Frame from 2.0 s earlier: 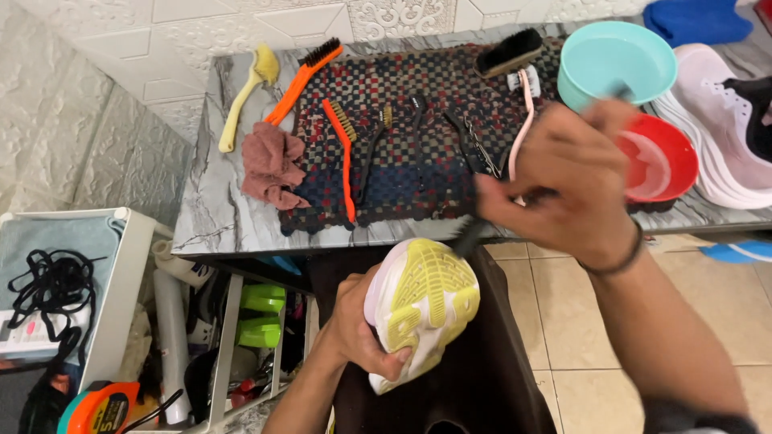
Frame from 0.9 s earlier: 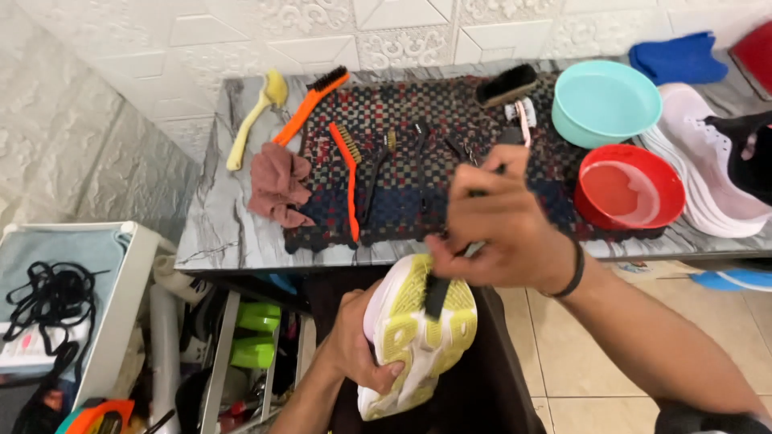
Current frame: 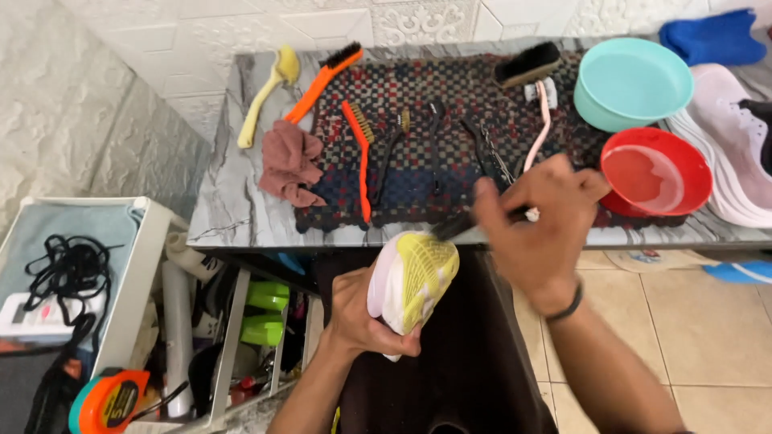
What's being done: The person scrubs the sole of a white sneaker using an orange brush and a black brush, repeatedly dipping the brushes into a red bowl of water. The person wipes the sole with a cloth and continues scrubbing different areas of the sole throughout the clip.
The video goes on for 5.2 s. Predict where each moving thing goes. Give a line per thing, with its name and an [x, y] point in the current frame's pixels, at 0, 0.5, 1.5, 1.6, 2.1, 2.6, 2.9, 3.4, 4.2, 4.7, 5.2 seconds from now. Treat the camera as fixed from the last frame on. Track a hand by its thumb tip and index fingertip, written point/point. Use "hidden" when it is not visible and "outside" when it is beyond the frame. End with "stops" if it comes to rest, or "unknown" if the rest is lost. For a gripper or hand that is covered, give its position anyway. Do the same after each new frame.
slim black brush: [470, 223] [481, 226] [430, 259] [473, 214] [691, 185] [523, 247] [482, 255] [446, 258] [488, 250] [458, 250] [459, 245]
left hand: [417, 328]/[382, 306] [414, 326]/[374, 307] [420, 315]/[381, 304] [415, 324]/[373, 314] [413, 338]/[373, 303] [424, 334]/[387, 304] [425, 332]/[384, 303] [424, 334]/[386, 299] [408, 327]/[368, 297] [423, 339]/[379, 302] [417, 327]/[370, 308]
right hand: [479, 188]/[501, 225] [484, 192]/[505, 224] [447, 204]/[472, 244] [483, 189]/[497, 226] [710, 195]/[700, 185] [541, 261]/[530, 242] [478, 266]/[479, 248] [453, 260]/[451, 246] [493, 257]/[490, 241] [463, 257]/[458, 243] [460, 254]/[453, 238]

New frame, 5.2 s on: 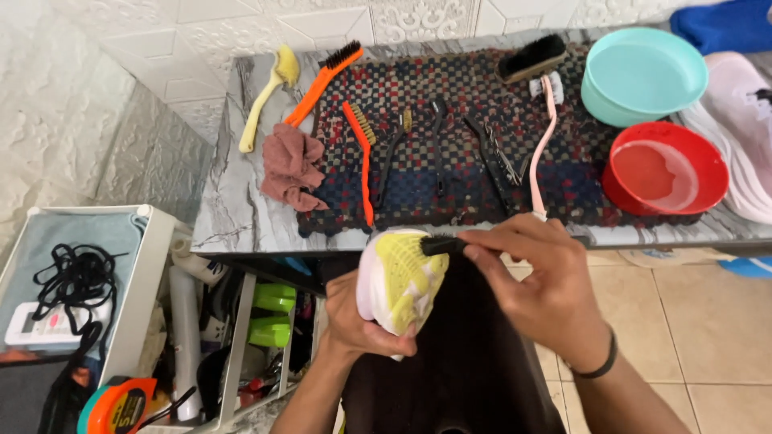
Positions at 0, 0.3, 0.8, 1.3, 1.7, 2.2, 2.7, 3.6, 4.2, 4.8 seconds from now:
white sneaker with yellow sole: [402, 282] [395, 288] [406, 286] [406, 280] [399, 279] [406, 282] [428, 292] [404, 294] [392, 289] [360, 281]
slim black brush: [461, 245] [501, 232] [477, 253] [455, 240] [547, 196] [712, 178] [513, 245] [506, 201] [447, 254] [427, 230]
left hand: [421, 328]/[372, 309] [402, 328]/[360, 310] [418, 330]/[374, 307] [419, 325]/[376, 303] [410, 334]/[368, 304] [419, 326]/[377, 299] [439, 344]/[416, 263] [404, 341]/[404, 268] [389, 342]/[394, 264] [360, 343]/[357, 270]
right hand: [461, 254]/[454, 238] [503, 238]/[497, 228] [487, 256]/[479, 241] [462, 252]/[446, 243] [560, 208]/[551, 198] [733, 183]/[721, 175] [507, 207]/[541, 235] [465, 189]/[498, 207] [452, 196]/[481, 222] [420, 193]/[447, 220]

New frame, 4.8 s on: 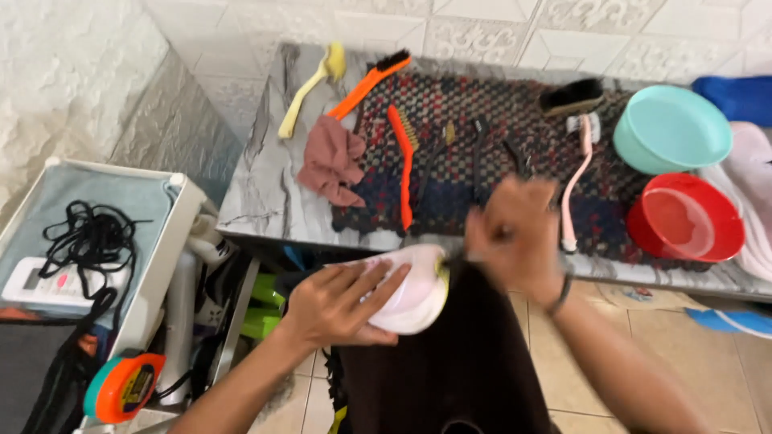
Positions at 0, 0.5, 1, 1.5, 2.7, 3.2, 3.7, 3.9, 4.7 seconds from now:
white sneaker with yellow sole: [404, 289] [365, 296] [319, 276] [312, 276] [425, 189] [387, 244] [350, 233] [345, 236] [425, 244]
slim black brush: [473, 250] [507, 166] stops
orange brush with brass bristles: [407, 163] [407, 163] [407, 163] [407, 163] [407, 163] [407, 163] [408, 168] [428, 145] [694, 156]
dusty pink cloth: [332, 160] [332, 160] [327, 162] [335, 208] [382, 158] stops
left hand: [398, 352]/[401, 279] [362, 352]/[366, 278] [335, 314]/[306, 254] [332, 310]/[294, 249] [422, 231]/[391, 159] [400, 251]/[406, 189] [355, 224]/[370, 184] [350, 228]/[370, 196] [411, 224]/[428, 199]
right hand: [472, 213]/[497, 243] [433, 149]/[435, 129] [348, 169]/[346, 166] [357, 201]/[351, 188] [443, 296]/[516, 180] [468, 300]/[489, 213] [397, 185]/[418, 191] [422, 161]/[438, 170] [710, 162]/[725, 166]

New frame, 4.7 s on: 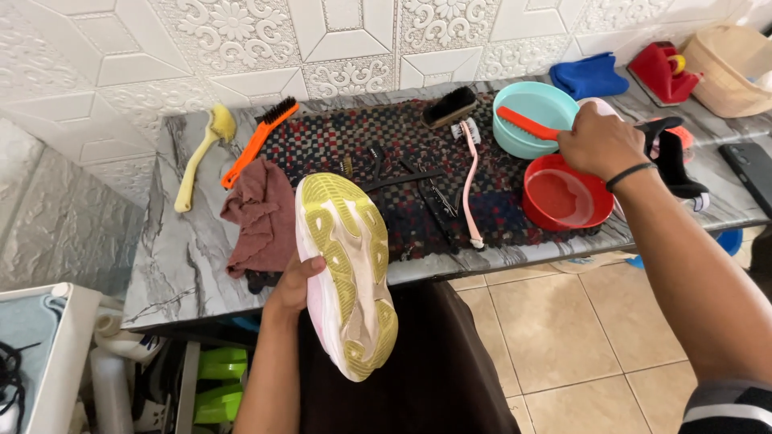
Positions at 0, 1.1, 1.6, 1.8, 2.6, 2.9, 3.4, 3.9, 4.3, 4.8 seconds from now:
white sneaker with yellow sole: [346, 275] [343, 271] [346, 276] [359, 273] [353, 297] [356, 295] [357, 287] [354, 298] [359, 285] [359, 282]
orange brush with brass bristles: [552, 133] [623, 186] [566, 174] [489, 185] [368, 160] [364, 163] [370, 140] [367, 180] [383, 142] [373, 144]
left hand: [324, 260]/[341, 230] [321, 259]/[336, 231] [317, 261]/[343, 242] [322, 250]/[351, 242] [336, 254]/[358, 212] [338, 248]/[354, 207] [342, 245]/[356, 202] [340, 243]/[350, 198] [337, 241]/[353, 209] [334, 244]/[353, 210]
right hand: [566, 135]/[580, 135] [625, 208]/[649, 204] [589, 188]/[582, 179] [506, 183]/[488, 175] [346, 176]/[364, 184] [348, 177]/[361, 186] [345, 155]/[374, 158] [342, 180]/[358, 189] [361, 156]/[380, 164] [344, 161]/[366, 173]

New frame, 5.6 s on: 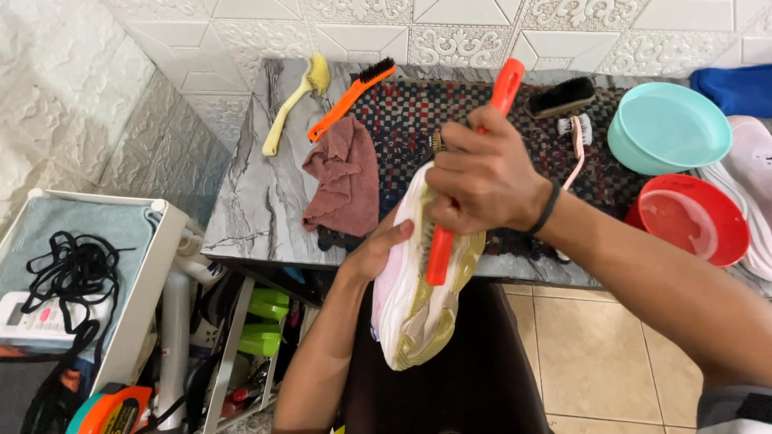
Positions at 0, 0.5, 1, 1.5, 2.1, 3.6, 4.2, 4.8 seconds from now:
orange brush with brass bristles: [470, 171] [501, 118] [498, 122] [464, 175] [480, 125] [508, 105] [513, 112] [499, 109]
left hand: [411, 218]/[429, 182] [409, 216]/[433, 187] [412, 218]/[436, 188] [414, 216]/[427, 180] [423, 225]/[442, 178] [408, 214]/[432, 189] [404, 206]/[430, 191] [397, 207]/[434, 204]
right hand: [445, 165]/[457, 176] [475, 128]/[487, 144] [463, 136]/[479, 152] [443, 173]/[455, 181] [459, 126]/[480, 141] [474, 128]/[485, 144] [467, 131]/[489, 152] [457, 129]/[473, 145]

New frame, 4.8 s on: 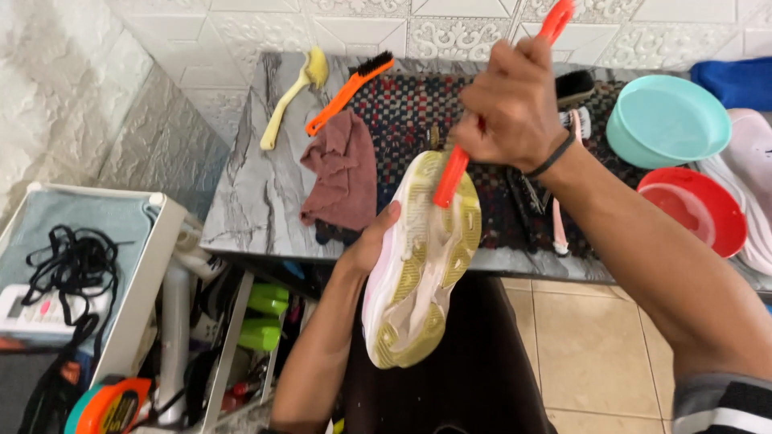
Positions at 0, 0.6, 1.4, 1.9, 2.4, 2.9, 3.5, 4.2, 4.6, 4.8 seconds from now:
orange brush with brass bristles: [495, 105] [496, 117] [695, 65] [698, 137] [718, 143] [738, 237] [719, 237] [744, 243] [671, 203] [550, 193]
left hand: [396, 204]/[433, 201] [399, 206]/[432, 195] [388, 214]/[423, 218] [385, 216]/[425, 209] [385, 215]/[424, 208] [380, 214]/[418, 207] [380, 211]/[417, 202] [381, 213]/[420, 206] [388, 211]/[422, 217] [399, 207]/[430, 202]
right hand: [453, 126]/[470, 141] [465, 123]/[482, 140] [712, 71]/[719, 56] [711, 147]/[705, 133] [733, 156]/[730, 140] [753, 254]/[745, 235] [730, 261]/[729, 228] [762, 269]/[751, 238] [686, 224]/[675, 191] [532, 181]/[550, 189]

